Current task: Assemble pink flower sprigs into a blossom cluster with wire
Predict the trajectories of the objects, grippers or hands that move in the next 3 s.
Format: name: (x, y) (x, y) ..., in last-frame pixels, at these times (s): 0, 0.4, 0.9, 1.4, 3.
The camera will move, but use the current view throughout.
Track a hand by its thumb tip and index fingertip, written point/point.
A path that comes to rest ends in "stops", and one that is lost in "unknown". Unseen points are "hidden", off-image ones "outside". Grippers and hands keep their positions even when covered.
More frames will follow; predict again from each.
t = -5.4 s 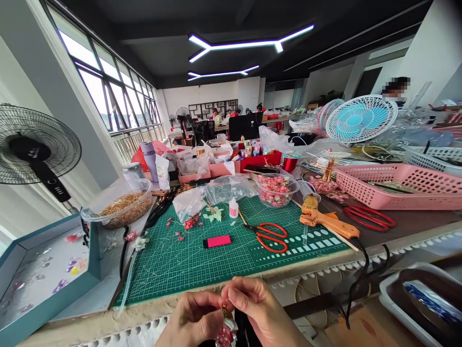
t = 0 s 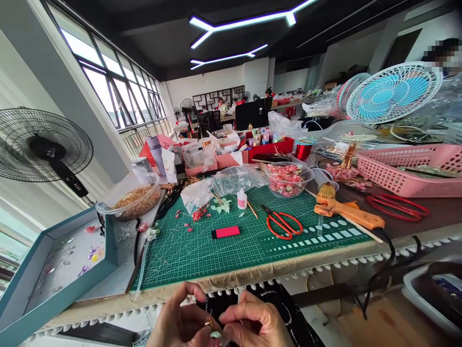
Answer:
pink flower cluster with wire: (214, 334) (219, 339) (224, 343) outside (211, 310)
left hand: (217, 324)/(201, 304) (223, 329)/(208, 306) (230, 335)/(214, 305) outside/(216, 306) (205, 289)/(189, 267)
right hand: (221, 330)/(217, 324) (225, 328)/(220, 334) outside outside (227, 346)/(236, 342)

